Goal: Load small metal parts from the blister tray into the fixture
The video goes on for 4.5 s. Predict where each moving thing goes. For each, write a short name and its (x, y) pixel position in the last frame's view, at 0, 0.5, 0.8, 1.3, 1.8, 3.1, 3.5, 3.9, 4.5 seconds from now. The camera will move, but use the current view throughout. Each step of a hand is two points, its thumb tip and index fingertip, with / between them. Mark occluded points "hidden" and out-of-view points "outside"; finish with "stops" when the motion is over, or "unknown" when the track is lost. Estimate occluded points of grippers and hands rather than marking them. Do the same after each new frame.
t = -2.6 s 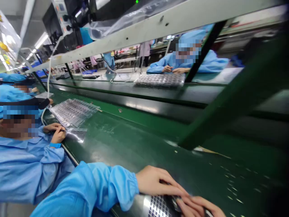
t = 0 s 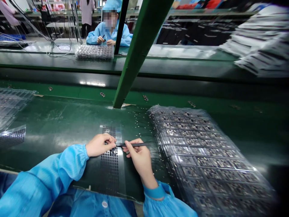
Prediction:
right hand: (125, 140)/(129, 144) (123, 140)/(128, 145) (123, 141)/(127, 146) (126, 141)/(130, 144) (126, 143)/(129, 147) (126, 142)/(129, 146) (125, 142)/(129, 145) (125, 142)/(128, 145) (131, 140)/(126, 140)

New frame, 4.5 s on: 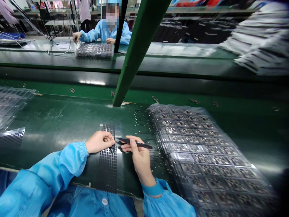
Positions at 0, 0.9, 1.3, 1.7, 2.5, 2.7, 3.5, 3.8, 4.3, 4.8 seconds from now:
black tweezers: (135, 143) (128, 145) (129, 145) (128, 145) (128, 146) (129, 146) (133, 139) (132, 139) (139, 145) (136, 144)
small metal bracket: (112, 147) (118, 149) (118, 149) (116, 149) (117, 149) (116, 149) (108, 85) stops
small metal bracket: (112, 93) (112, 93) (112, 93) (112, 93) (112, 93) (112, 93) hidden hidden (109, 107) (121, 142)
left hand: (115, 142)/(113, 144) (116, 145)/(117, 146) (115, 144)/(117, 145) (115, 146)/(116, 148) (115, 146)/(116, 147) (116, 147)/(117, 146) (92, 91)/(89, 88) (85, 89)/(84, 90) (109, 108)/(109, 108) (120, 141)/(118, 140)
right hand: (130, 138)/(126, 138) (118, 146)/(119, 142) (119, 145)/(118, 141) (118, 147)/(117, 143) (118, 146)/(118, 144) (118, 145)/(119, 142) (130, 135)/(123, 130) (130, 135)/(122, 131) (131, 138)/(131, 131) (123, 143)/(126, 136)

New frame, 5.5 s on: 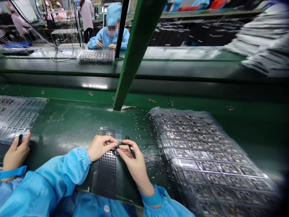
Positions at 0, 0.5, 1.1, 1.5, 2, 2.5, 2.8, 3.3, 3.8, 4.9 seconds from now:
black tweezers: (131, 148) (131, 149) (141, 150) (135, 149) (132, 151) stops
small metal bracket: (116, 148) (118, 151) (112, 144) (109, 151) (112, 153) stops
left hand: (117, 144)/(118, 145) (118, 146)/(119, 148) (113, 139)/(112, 142) (111, 146)/(111, 149) (114, 150)/(111, 154) (114, 150)/(113, 153) (114, 150)/(113, 153) (115, 149)/(113, 152) stops
right hand: (118, 149)/(123, 143) (120, 149)/(123, 146) (134, 143)/(128, 139) (126, 145)/(125, 142) (122, 146)/(126, 151) (122, 146)/(126, 151) (122, 145)/(127, 150) (125, 148)/(127, 152) stops

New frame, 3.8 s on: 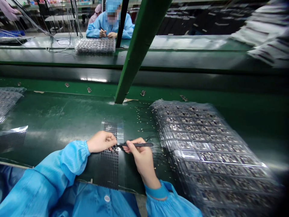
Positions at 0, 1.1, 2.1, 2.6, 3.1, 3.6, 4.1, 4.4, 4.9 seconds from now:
black tweezers: (135, 145) (136, 145) (133, 146) (131, 144) (131, 145) (135, 144) (134, 138) (133, 134) (134, 136)
small metal bracket: (114, 147) (115, 147) (122, 148) (121, 148) (122, 149) (117, 142) (73, 81) stops
small metal bracket: (159, 89) (159, 89) (159, 89) (159, 89) (159, 89) (159, 89) (159, 89) (89, 81) hidden
left hand: (117, 142)/(115, 145) (117, 141)/(115, 143) (120, 145)/(120, 146) (119, 144)/(119, 146) (119, 145)/(121, 147) (116, 135)/(115, 137) (77, 83)/(74, 81) (96, 91)/(94, 88) (96, 87)/(97, 85)
right hand: (126, 141)/(129, 144) (128, 140)/(130, 145) (122, 146)/(124, 142) (121, 146)/(123, 140) (122, 147)/(122, 142) (128, 139)/(125, 136) (128, 133)/(124, 129) (127, 130)/(123, 127) (128, 131)/(125, 126)

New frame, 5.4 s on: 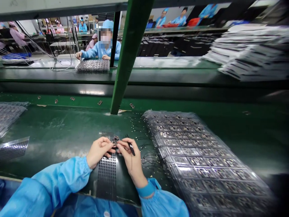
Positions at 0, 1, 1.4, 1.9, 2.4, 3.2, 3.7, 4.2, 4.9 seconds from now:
black tweezers: (131, 147) (123, 149) (124, 148) (125, 149) (129, 149) (132, 155) stops
small metal bracket: (115, 142) (109, 149) (110, 149) (110, 150) (110, 149) (110, 154) (110, 153) (109, 154) (109, 157)
left hand: (115, 143)/(110, 144) (110, 145)/(110, 146) (111, 146)/(110, 146) (111, 149)/(111, 149) (111, 146)/(110, 149) (112, 153)/(111, 156) stops
right hand: (118, 144)/(122, 142) (111, 150)/(116, 147) (112, 149)/(117, 147) (114, 148)/(118, 147) (122, 144)/(121, 143) (121, 151)/(125, 156) (122, 151)/(125, 156) (125, 149)/(128, 154) (121, 150)/(125, 154)

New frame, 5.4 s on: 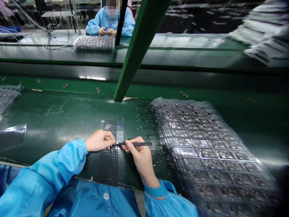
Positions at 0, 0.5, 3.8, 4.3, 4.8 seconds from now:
black tweezers: (135, 144) (135, 144) hidden hidden (131, 132)
small metal bracket: hidden hidden hidden (257, 171) (118, 129)
left hand: (116, 142)/(113, 144) (116, 143)/(113, 145) (214, 161)/(217, 159) (243, 165)/(248, 168) (117, 129)/(117, 129)

